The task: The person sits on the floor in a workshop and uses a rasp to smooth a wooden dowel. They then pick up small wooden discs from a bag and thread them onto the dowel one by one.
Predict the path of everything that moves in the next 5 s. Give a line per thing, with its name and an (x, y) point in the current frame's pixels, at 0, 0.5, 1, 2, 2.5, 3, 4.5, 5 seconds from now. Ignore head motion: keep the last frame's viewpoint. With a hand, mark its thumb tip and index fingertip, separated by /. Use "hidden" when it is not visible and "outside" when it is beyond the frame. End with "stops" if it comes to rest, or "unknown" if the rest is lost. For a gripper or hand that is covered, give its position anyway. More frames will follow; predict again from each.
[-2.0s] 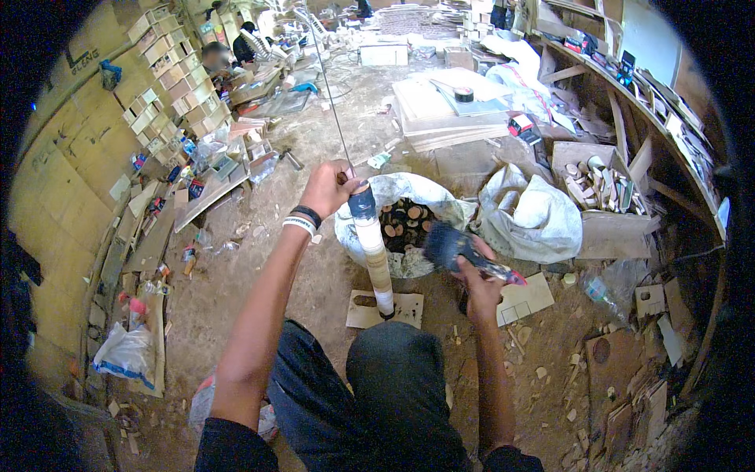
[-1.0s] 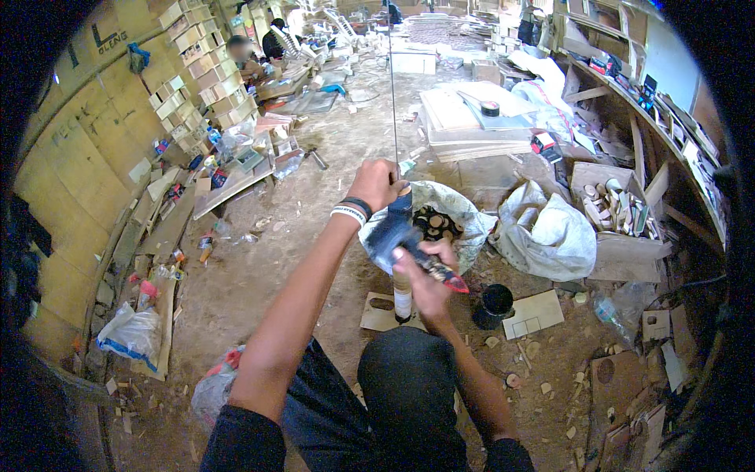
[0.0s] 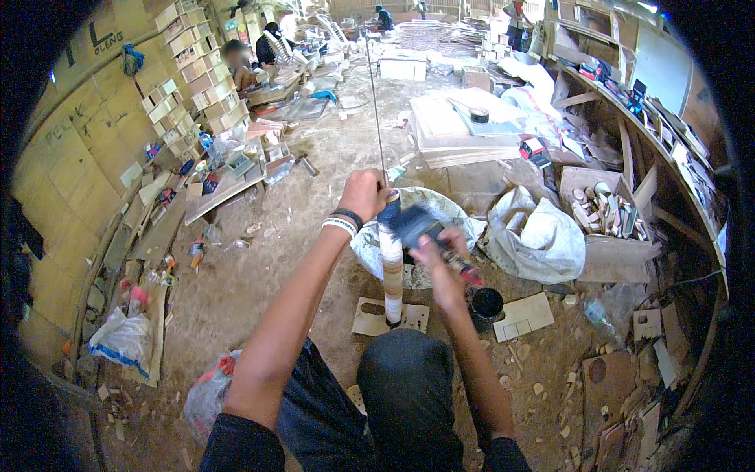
stack of wooden discs on a metal rod: (390, 255) (389, 248) (385, 253) (385, 255) (378, 255) (374, 255) (384, 255) (386, 254)
paintbrush with red-tipped handle: (436, 243) (413, 298) (420, 321) (508, 278) (505, 301) (513, 307) (430, 297) (425, 322)
left hand: (393, 194)/(382, 191) (384, 190)/(378, 188) (378, 188)/(375, 185) (373, 184)/(362, 189) (369, 181)/(364, 180) (362, 184)/(360, 183) (381, 188)/(382, 187) (389, 185)/(375, 187)
right hand: (426, 240)/(440, 237) (402, 299)/(404, 274) (414, 325)/(416, 307) (501, 281)/(514, 277) (498, 301)/(505, 285) (510, 305)/(523, 300) (423, 302)/(426, 291) (418, 317)/(423, 311)

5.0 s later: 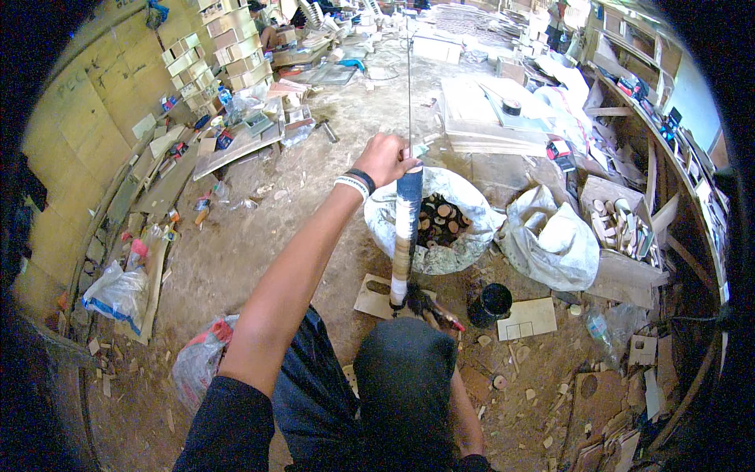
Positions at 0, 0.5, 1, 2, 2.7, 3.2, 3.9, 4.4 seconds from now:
stack of wooden discs on a metal rod: (405, 234) (400, 236) (393, 233) (375, 230) (373, 239) (386, 254) (384, 254) (371, 252)
paintbrush with red-tipped handle: (432, 309) (439, 247) (436, 220) (417, 298) (413, 267) (419, 266) (422, 292) (422, 299)
left hand: (418, 162)/(402, 162) (411, 157)/(399, 158) (396, 153)/(381, 154) (345, 152)/(337, 152) (335, 163)/(333, 164) (348, 191)/(343, 191) (344, 182)/(340, 184) (323, 183)/(321, 185)
right hand: (425, 303)/(430, 298) (428, 251)/(435, 236) (423, 230)/(428, 215) (409, 303)/(412, 293) (407, 281)/(408, 265) (415, 281)/(413, 268) (413, 299)/(410, 291) (411, 309)/(409, 304)

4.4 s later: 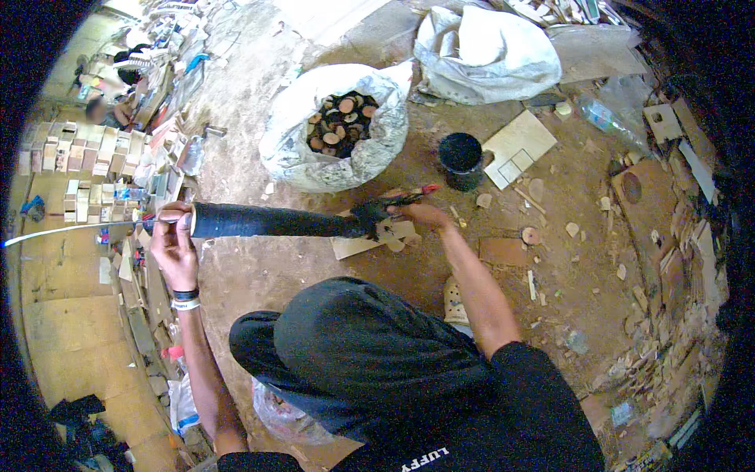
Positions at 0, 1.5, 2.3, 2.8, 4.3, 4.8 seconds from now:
stack of wooden discs on a metal rod: (277, 222) (278, 242) (271, 225) (271, 216) (281, 190) (281, 191)
paintbrush with red-tipped handle: (394, 202) (396, 221) (353, 200) (352, 199) (465, 133) (466, 65)
left hand: (183, 216)/(183, 218) (187, 259)/(189, 263) (177, 220)/(177, 225) (180, 210)/(179, 213) (204, 157)/(199, 167) (206, 151)/(198, 158)
right hand: (389, 221)/(387, 214) (384, 229)/(381, 221) (353, 215)/(345, 202) (350, 215)/(342, 204) (462, 142)/(466, 131) (467, 77)/(463, 57)

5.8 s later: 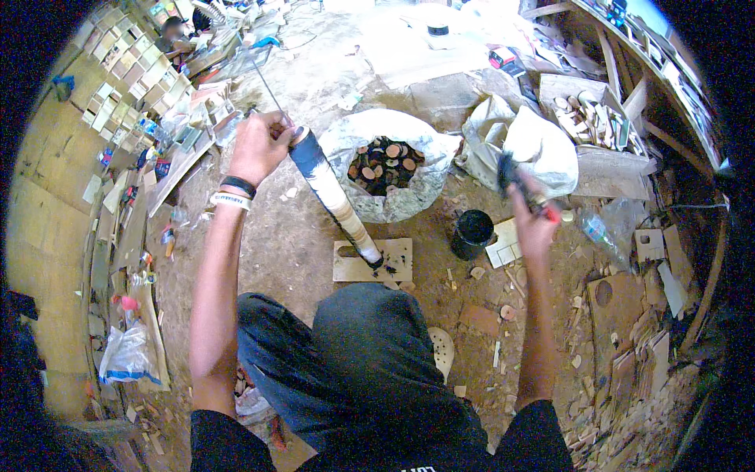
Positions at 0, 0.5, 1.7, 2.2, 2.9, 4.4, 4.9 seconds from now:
stack of wooden discs on a metal rod: (335, 198) (334, 197) (347, 194) (353, 194) (348, 194) (324, 200) (332, 195)
paintbrush with red-tipped handle: (526, 190) (531, 183) (398, 207) (405, 151) (396, 166) (399, 253) (388, 209)
left hand: (292, 130)/(285, 132) (298, 125)/(290, 129) (325, 113)/(318, 115) (329, 112)/(326, 112) (307, 120)/(313, 117) (273, 128)/(266, 131) (289, 116)/(277, 123)
right hand: (513, 193)/(519, 179) (523, 185)/(531, 169) (387, 216)/(392, 198) (387, 165)/(391, 147) (379, 180)/(382, 161) (381, 250)/(381, 241) (371, 221)/(372, 208)

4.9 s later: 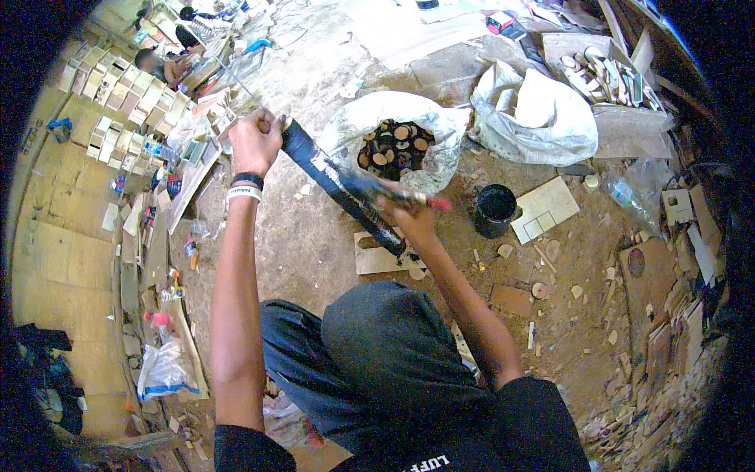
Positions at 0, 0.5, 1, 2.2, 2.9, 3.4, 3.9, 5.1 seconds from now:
stack of wooden discs on a metal rod: (339, 190) (339, 188) (331, 192) (350, 192) (348, 191) (361, 187) (365, 188) (370, 184)
paintbrush with red-tipped handle: (401, 196) (397, 205) (388, 199) (387, 146) (411, 208) (413, 144) (404, 153) (422, 200)
left hand: (280, 117)/(269, 125) (274, 120)/(268, 124) (266, 127)/(260, 134) (296, 115)/(287, 122) (296, 120)/(287, 123) (317, 107)/(307, 111) (322, 104)/(310, 110) (341, 100)/(328, 104)
right hand: (385, 210)/(384, 197) (391, 221)/(389, 211) (381, 217)/(381, 203) (364, 165)/(367, 144) (402, 213)/(398, 201) (389, 161)/(393, 138) (384, 173)/(387, 154) (404, 210)/(409, 193)

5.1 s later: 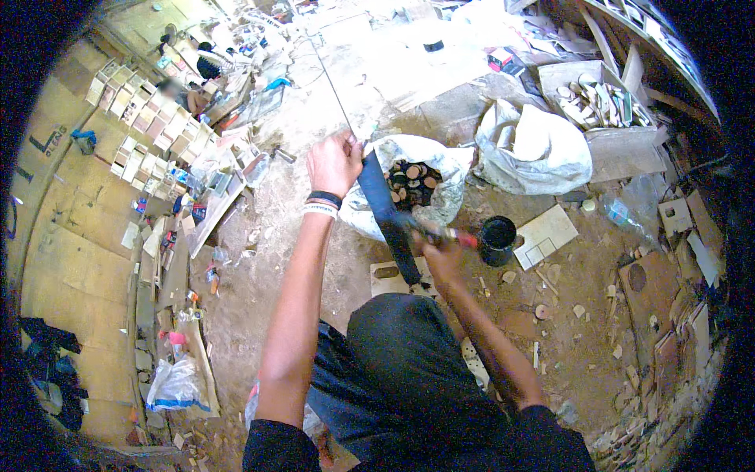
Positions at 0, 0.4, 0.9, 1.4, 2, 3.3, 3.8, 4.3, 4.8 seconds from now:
stack of wooden discs on a metal rod: (386, 216) (379, 216) (370, 221) (358, 223) (357, 222) (352, 229) stops
paintbrush with red-tipped handle: (431, 231) (437, 262) (411, 202) (379, 182) (406, 239) (430, 272) (433, 269) (432, 280) (436, 283)
left hand: (361, 143)/(350, 147) (343, 148)/(337, 147) (329, 155)/(324, 148) (305, 166)/(303, 166) (300, 167)/(296, 169) (286, 169)/(278, 171) (278, 175)/(272, 177) stops
right hand: (415, 240)/(419, 225) (423, 264)/(425, 255) (399, 208)/(401, 193) (368, 197)/(369, 180) (394, 243)/(397, 229) (418, 278)/(424, 272) (419, 271)/(434, 267) (414, 287)/(424, 284) (419, 288)/(430, 287)

